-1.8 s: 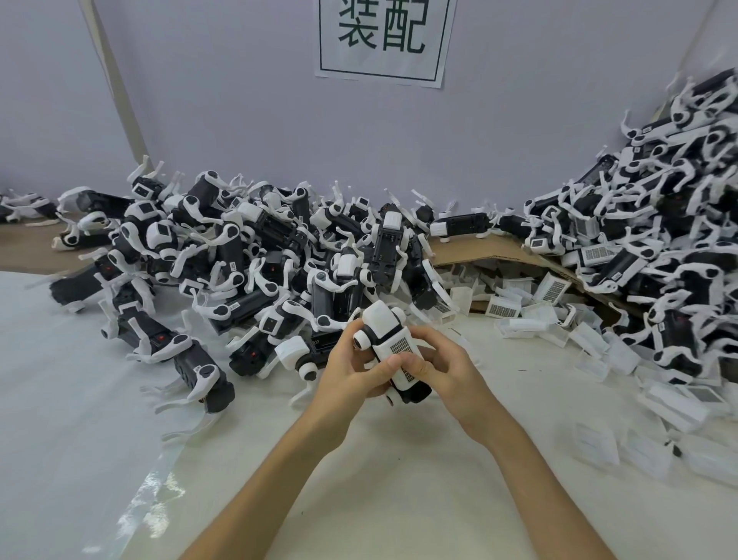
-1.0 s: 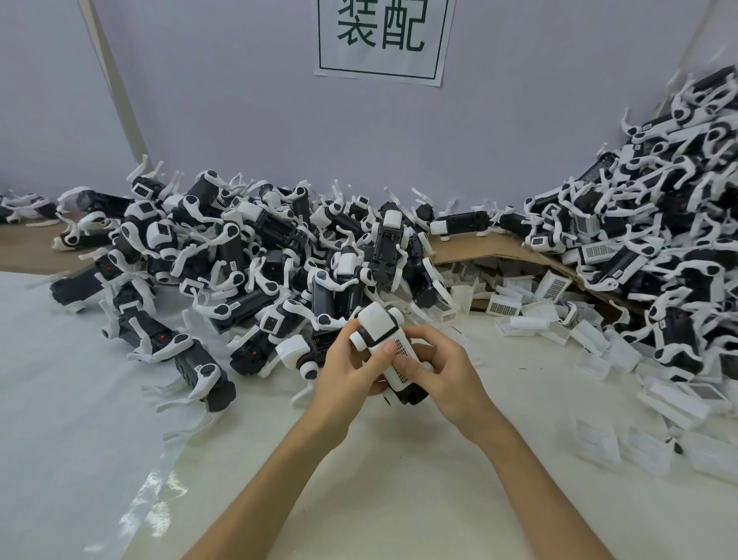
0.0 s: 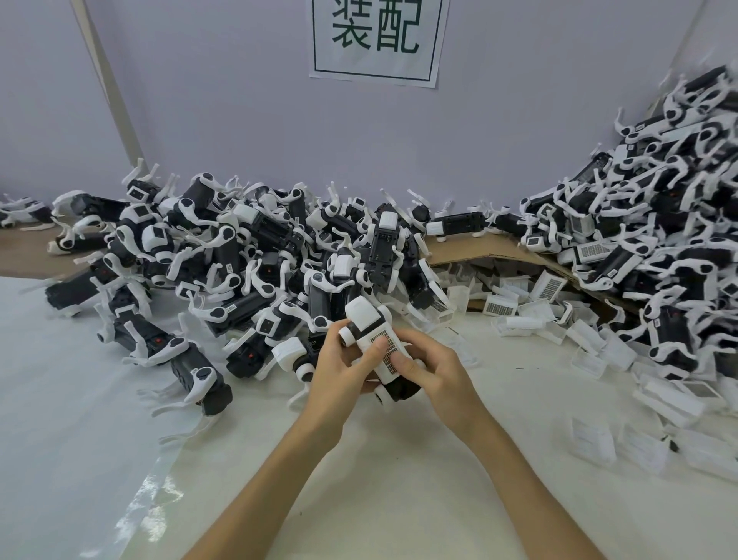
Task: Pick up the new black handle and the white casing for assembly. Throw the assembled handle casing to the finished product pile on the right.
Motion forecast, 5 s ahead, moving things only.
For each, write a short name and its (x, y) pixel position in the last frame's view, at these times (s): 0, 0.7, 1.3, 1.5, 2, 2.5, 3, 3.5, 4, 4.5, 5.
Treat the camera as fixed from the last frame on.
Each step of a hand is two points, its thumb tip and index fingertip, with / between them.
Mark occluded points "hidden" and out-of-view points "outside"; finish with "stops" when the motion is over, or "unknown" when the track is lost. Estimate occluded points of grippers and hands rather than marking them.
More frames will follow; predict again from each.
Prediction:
black and white handle with casing: (381, 348) (392, 354) (396, 338) (389, 335) (388, 338) (393, 339) (405, 362) (430, 389) outside hidden hidden
black handle with white legs: (309, 351) (309, 351) (309, 351) (309, 351) (309, 351) (309, 351) (309, 351) (309, 351) (309, 351) (313, 349) (351, 347)
left hand: (385, 340)/(375, 325) (411, 378)/(386, 312) (403, 355)/(362, 303) (394, 353)/(365, 304) (406, 364)/(365, 308) (399, 360)/(368, 307) (398, 354)/(406, 329) (356, 334)/(361, 317) (358, 352)/(355, 321) (370, 363)/(373, 335) (372, 360)/(396, 355)
right hand: (390, 351)/(378, 327) (398, 341)/(392, 341) (406, 340)/(400, 323) (399, 346)/(396, 322) (398, 349)/(396, 322) (402, 341)/(399, 328) (425, 327)/(417, 315) (452, 347)/(423, 340) (674, 15)/(649, 37) (408, 345)/(406, 322) (365, 376)/(374, 324)

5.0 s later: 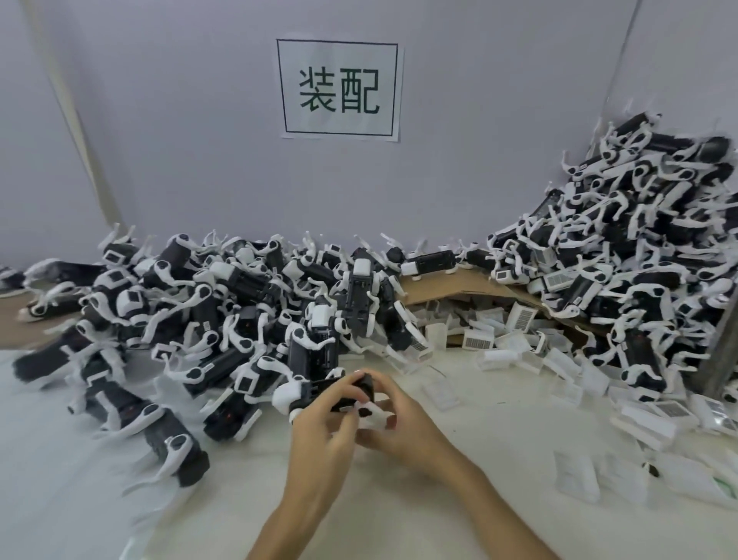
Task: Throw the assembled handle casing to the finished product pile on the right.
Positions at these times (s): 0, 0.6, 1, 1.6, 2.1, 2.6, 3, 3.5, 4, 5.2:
black handle with white legs: (331, 397) (378, 359) (311, 367) (347, 380) (358, 385) (365, 394) (370, 394) (366, 393) (365, 391) (351, 402)
white casing with grille: (441, 393) hidden hidden (410, 373) (410, 373) (385, 383) (383, 390) (377, 387) (376, 389) (355, 402)
left hand: (351, 410)/(374, 404) (390, 407)/(403, 417) (323, 372)/(344, 370) (363, 394)/(366, 391) (370, 399)/(372, 399) (385, 417)/(379, 396) (378, 409)/(385, 396) (376, 407)/(383, 397) (378, 405)/(379, 401) (371, 406)/(376, 401)
right hand: (346, 427)/(353, 371) (402, 370)/(398, 362) (390, 386)/(370, 362) (424, 379)/(409, 369) (422, 371)/(399, 352) (399, 370)/(379, 367) (386, 378)/(371, 378) (379, 390)/(368, 375) (372, 401)/(370, 378) (365, 411)/(359, 387)

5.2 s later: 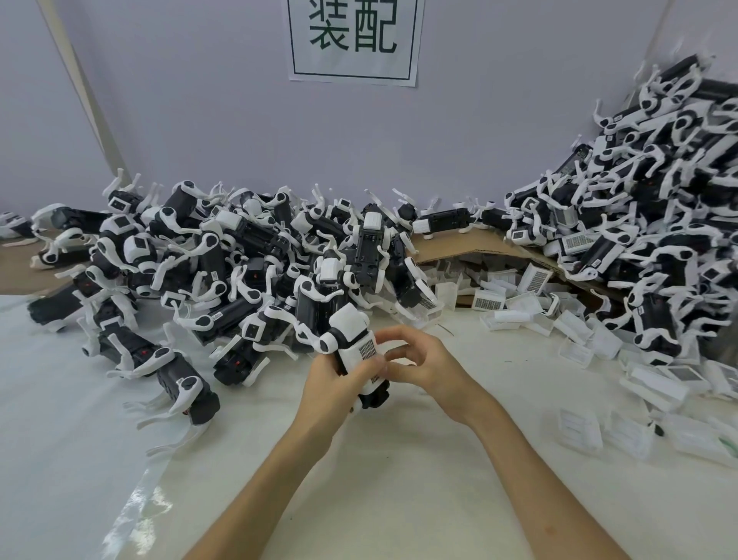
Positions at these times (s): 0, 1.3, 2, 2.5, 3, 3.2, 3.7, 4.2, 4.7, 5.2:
black handle with white legs: (359, 353) (369, 355) (370, 352) (377, 350) (373, 352) (372, 353) (369, 352) (362, 346) (374, 341) (374, 336)
white casing with grille: (362, 353) (373, 358) (375, 356) (380, 354) (377, 358) (377, 358) (374, 359) (366, 351) (375, 343) (374, 338)
left hand: (378, 358)/(384, 353) (402, 374)/(395, 369) (402, 380)/(392, 368) (403, 383)/(389, 348) (400, 381)/(393, 355) (396, 387)/(389, 361) (397, 384)/(384, 357) (397, 367)/(394, 363) (395, 361)/(377, 364) (375, 352)/(371, 355)
right hand: (372, 362)/(367, 339) (380, 334)/(359, 347) (378, 328)/(355, 350) (388, 325)/(354, 340) (379, 329)/(355, 348) (380, 327)/(355, 348) (379, 332)/(353, 345) (377, 343)/(359, 353) (380, 339)/(374, 344) (380, 336)/(366, 330)

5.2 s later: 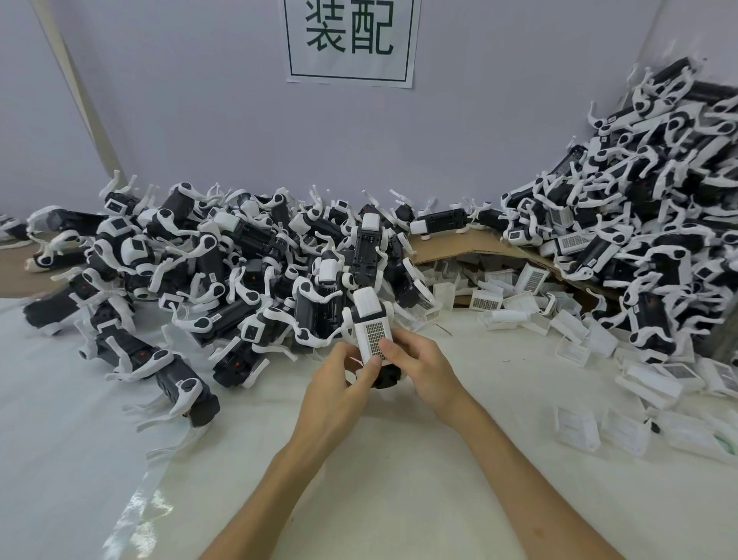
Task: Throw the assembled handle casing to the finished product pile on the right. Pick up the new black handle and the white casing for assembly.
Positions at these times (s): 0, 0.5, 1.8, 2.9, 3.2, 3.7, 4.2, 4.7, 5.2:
black handle with white legs: (374, 336) (376, 335) (395, 356) (438, 360) (538, 189) (572, 220) stops
white casing with grille: (374, 338) (376, 337) (394, 357) (439, 346) (550, 182) hidden hidden hidden hidden
black handle with white legs: (402, 283) (402, 283) (402, 283) (402, 283) (402, 283) (402, 283) (407, 280) (396, 271) (372, 325)
left hand: (374, 353)/(370, 356) (381, 351)/(375, 345) (400, 368)/(384, 364) (349, 356)/(364, 366) (350, 357)/(365, 368) (355, 362)/(368, 370) (353, 364)/(367, 369) (356, 362)/(370, 368) (366, 325)/(397, 342)
right hand: (379, 336)/(365, 331) (380, 339)/(370, 326) (400, 324)/(399, 321) (475, 346)/(459, 350) (565, 213)/(545, 220) (532, 311)/(526, 306) (405, 297)/(416, 285) (415, 264)/(412, 267) (416, 322)/(403, 318)

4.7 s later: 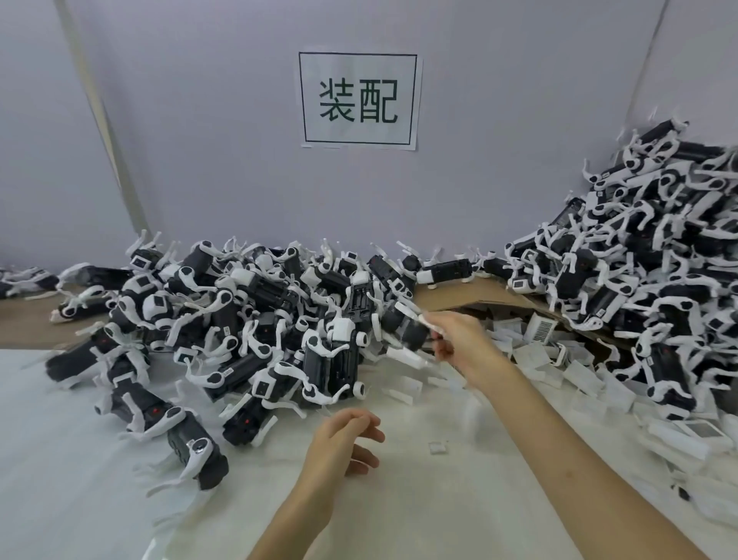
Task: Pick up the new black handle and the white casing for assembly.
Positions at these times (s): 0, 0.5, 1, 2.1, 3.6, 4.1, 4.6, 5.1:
black handle with white legs: (405, 324) (381, 383) (327, 385) (337, 386) (379, 408) (377, 409) (377, 410) (386, 421)
white casing with grille: (404, 390) (404, 390) (404, 390) (403, 387) (382, 407) (378, 407) (378, 409) (387, 426)
left hand: (366, 420)/(380, 427) (376, 384)/(407, 400) (328, 372)/(358, 377) (349, 380)/(366, 391) (397, 405)/(397, 396) (389, 409)/(397, 401) (398, 413)/(401, 404) (409, 442)/(408, 424)
right hand: (423, 318)/(420, 321) (425, 380)/(413, 376) (374, 450)/(370, 427) (402, 387)/(399, 373) (388, 395)/(382, 392) (388, 396)/(371, 395) (385, 399)/(373, 398) (381, 399)/(367, 382)

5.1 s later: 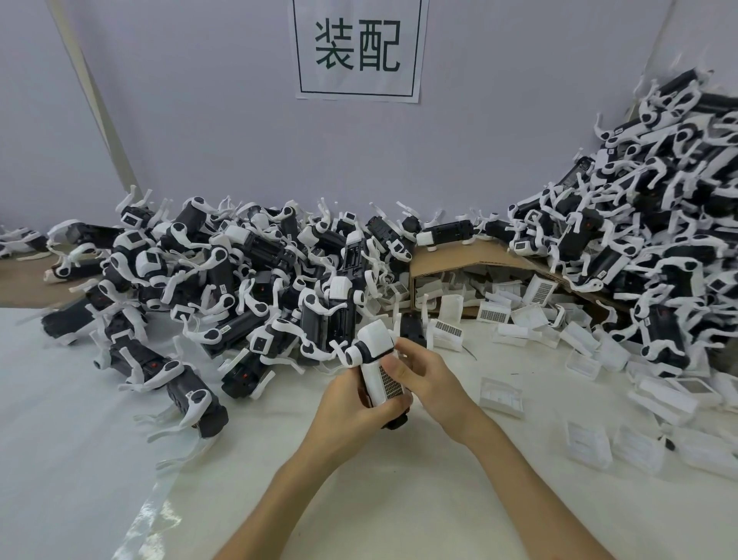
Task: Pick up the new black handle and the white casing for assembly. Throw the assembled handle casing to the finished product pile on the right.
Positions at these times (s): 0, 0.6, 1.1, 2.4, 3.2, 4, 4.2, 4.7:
black handle with white legs: (383, 374) (381, 378) (397, 371) (583, 133) hidden hidden hidden hidden
white casing with grille: (384, 379) (381, 379) (397, 371) hidden hidden hidden hidden hidden
black handle with white legs: (411, 328) (411, 328) (411, 328) (411, 328) (411, 328) (415, 352) (407, 364) (369, 366)
white casing with grille: (445, 335) (445, 335) (445, 335) (445, 335) (445, 335) (445, 335) (452, 338) (467, 345)
left hand: (405, 394)/(405, 378) (403, 372)/(406, 358) (396, 366)/(393, 368) (364, 364)/(378, 369) (370, 367)/(380, 369) (380, 382)/(384, 372) (395, 376)/(383, 352) (399, 361)/(387, 370)
right hand: (378, 352)/(364, 336) (382, 353)/(373, 334) (409, 349)/(405, 340) (460, 317)/(457, 307) (412, 374)/(423, 316) (432, 341)/(424, 341) (429, 335)/(418, 337) (444, 351)/(445, 335)

